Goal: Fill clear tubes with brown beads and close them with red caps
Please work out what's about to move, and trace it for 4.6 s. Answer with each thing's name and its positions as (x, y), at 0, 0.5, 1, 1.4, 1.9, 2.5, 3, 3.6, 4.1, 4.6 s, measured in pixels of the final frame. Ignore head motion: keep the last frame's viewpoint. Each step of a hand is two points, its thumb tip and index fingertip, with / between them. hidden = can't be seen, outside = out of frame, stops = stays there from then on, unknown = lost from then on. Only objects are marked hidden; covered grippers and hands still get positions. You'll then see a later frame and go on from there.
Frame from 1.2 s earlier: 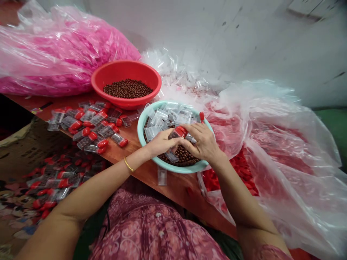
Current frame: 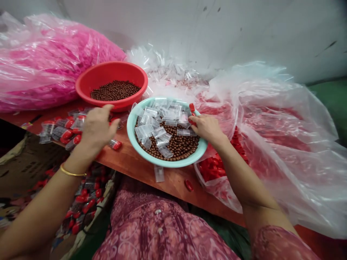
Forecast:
clear tube with brown beads: hidden (165, 137) (170, 135) (175, 133) (182, 130) (166, 132) (162, 130) (169, 136) stops
red cap: (192, 121) (192, 118) (196, 116) (197, 115) (199, 113) (181, 140) (178, 140) (176, 117) (182, 119) (163, 122)
left hand: (119, 119)/(111, 108) (165, 132)/(164, 135) (172, 142)/(170, 144) (183, 139)/(179, 140) (183, 138)/(186, 130) (173, 137)/(171, 130) (169, 133)/(168, 128) (173, 142)/(176, 135) (170, 142)/(171, 139) (170, 144)/(170, 141)
right hand: (193, 124)/(190, 121) (194, 126)/(189, 126) (197, 124)/(192, 126) (199, 123)/(192, 124) (199, 121)/(195, 121) (181, 142)/(182, 142) (178, 142)/(181, 146) (167, 124)/(170, 127) (182, 126)/(177, 124) (166, 127)/(159, 128)

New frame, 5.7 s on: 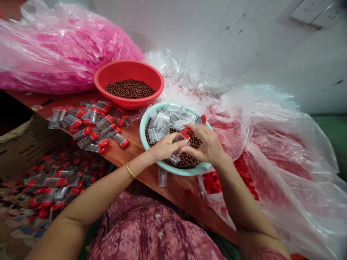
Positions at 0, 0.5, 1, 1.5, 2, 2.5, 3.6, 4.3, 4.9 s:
clear tube with brown beads: (180, 139) (177, 137) (122, 119) hidden hidden hidden hidden hidden hidden
red cap: (186, 134) (182, 132) (126, 114) hidden hidden hidden hidden hidden hidden
clear tube with brown beads: hidden hidden (181, 146) (180, 147) (181, 130) (183, 150) (198, 136) (188, 140) (188, 139)
red cap: (203, 119) (203, 119) (203, 119) (203, 119) (203, 119) (207, 116) (212, 117) (198, 128) (192, 125)
left hand: (188, 142)/(185, 147) (185, 137)/(180, 140) (130, 120)/(127, 116) (180, 156)/(177, 147) (187, 122)/(181, 121) (182, 152)/(181, 151) (200, 144)/(199, 136) (195, 148)/(193, 142) (194, 146)/(191, 143)
right hand: (178, 147)/(180, 128) (170, 148)/(179, 125) (195, 145)/(195, 139) (186, 144)/(182, 143) (180, 137)/(178, 139) (204, 115)/(205, 115) (211, 119)/(211, 117) (196, 136)/(194, 132) (195, 131)/(187, 127)

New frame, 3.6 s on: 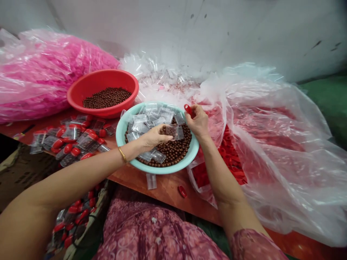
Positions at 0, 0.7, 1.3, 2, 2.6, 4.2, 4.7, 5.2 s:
clear tube with brown beads: (173, 132) (163, 138) (163, 138) (160, 141) (164, 156) hidden hidden hidden
red cap: (189, 110) (169, 125) (163, 123) (163, 138) (167, 155) hidden hidden hidden
clear tube with brown beads: hidden hidden hidden hidden hidden (160, 157) (176, 141) (164, 140)
handful of red caps: hidden hidden hidden hidden hidden hidden (220, 120) (176, 123)
left hand: (175, 140)/(174, 132) (168, 145)/(169, 140) (167, 143)/(166, 141) (165, 148)/(163, 145) (167, 162)/(167, 158) (157, 156)/(158, 154) (173, 139)/(173, 140) (161, 144)/(162, 140)
right hand: (187, 112)/(188, 110) (168, 133)/(167, 130) (167, 128)/(162, 125) (169, 148)/(160, 136) (159, 129)/(149, 121) unknown

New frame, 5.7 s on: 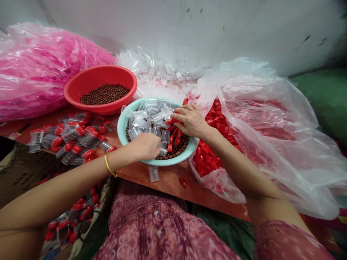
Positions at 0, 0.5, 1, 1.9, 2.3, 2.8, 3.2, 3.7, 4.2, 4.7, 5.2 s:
clear tube with brown beads: (162, 148) (161, 150) (168, 142) (161, 135) (155, 134) (157, 138) (158, 141) (160, 143) (159, 143) (159, 147) (156, 140)
red cap: hidden (170, 127) (180, 114) (176, 114) (168, 124) (160, 130) (161, 135) (162, 138) (161, 139) (162, 142) (159, 135)
left hand: (158, 146)/(155, 148) (157, 153)/(155, 154) (167, 149)/(170, 148) (166, 142)/(166, 136) (163, 140)/(161, 134) (162, 144)/(162, 139) (163, 146)/(162, 144) (161, 149)/(160, 147) (162, 149)/(160, 148) (163, 150)/(162, 149) (159, 147)/(159, 145)
right hand: (175, 124)/(170, 120) (169, 132)/(167, 131) (175, 118)/(177, 116) (176, 119)/(178, 116) (168, 124)/(169, 129) (160, 133)/(155, 126) (161, 137)/(155, 133) (160, 136)/(165, 148) (159, 136)/(166, 150) (159, 143)/(159, 144) (160, 134)/(155, 137)

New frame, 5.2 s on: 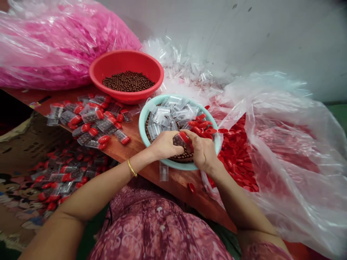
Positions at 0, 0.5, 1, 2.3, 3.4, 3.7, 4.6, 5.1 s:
clear tube with brown beads: (179, 140) (177, 138) (176, 140) (179, 152) hidden hidden hidden hidden
red cap: (184, 136) (182, 135) (181, 137) (183, 150) hidden hidden hidden hidden
clear tube with brown beads: hidden hidden hidden hidden (171, 149) (179, 147) (190, 141) (196, 137)
red cap: hidden hidden hidden hidden hidden (204, 129) (213, 129) (219, 129)
left hand: (181, 149)/(180, 146) (181, 147)/(180, 144) (179, 147)/(177, 145) (180, 155)/(179, 151) (167, 146)/(172, 147) (179, 142)/(179, 142) (182, 150)/(181, 151) (196, 145)/(198, 140)
right hand: (191, 137)/(178, 137) (184, 131)/(183, 141) (181, 135)/(182, 150) (189, 119)/(174, 108) (195, 133)/(195, 130) (201, 132)/(203, 131) (208, 131)/(209, 132) (212, 127)/(212, 129)

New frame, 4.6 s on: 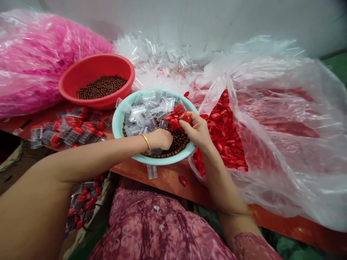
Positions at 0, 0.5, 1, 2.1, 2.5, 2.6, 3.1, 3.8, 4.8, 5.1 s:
clear tube with brown beads: (168, 135) (172, 129) (157, 130) (153, 132) (148, 128) (146, 126) (150, 127) (150, 129) (151, 132) (152, 137)
red cap: (186, 118) (190, 116) (186, 115) (169, 113) (174, 130) (172, 133) (168, 140) (160, 119) (155, 124) (157, 132)
left hand: (166, 145)/(166, 146) (174, 137)/(176, 132) (161, 138)/(162, 131) (160, 140)/(158, 135) (156, 133)/(154, 129) (155, 130)/(154, 127) (156, 132)/(156, 130) (154, 138)/(156, 130) (157, 141)/(156, 133) (159, 144)/(155, 142)
right hand: (181, 121)/(183, 122) (183, 116)/(184, 117) (181, 118)/(181, 118) (162, 112)/(165, 114) (162, 131)/(166, 128) (160, 135)/(163, 131) (161, 140)/(160, 134) (162, 125)/(158, 115) (158, 128)/(152, 120) (159, 139)/(155, 128)

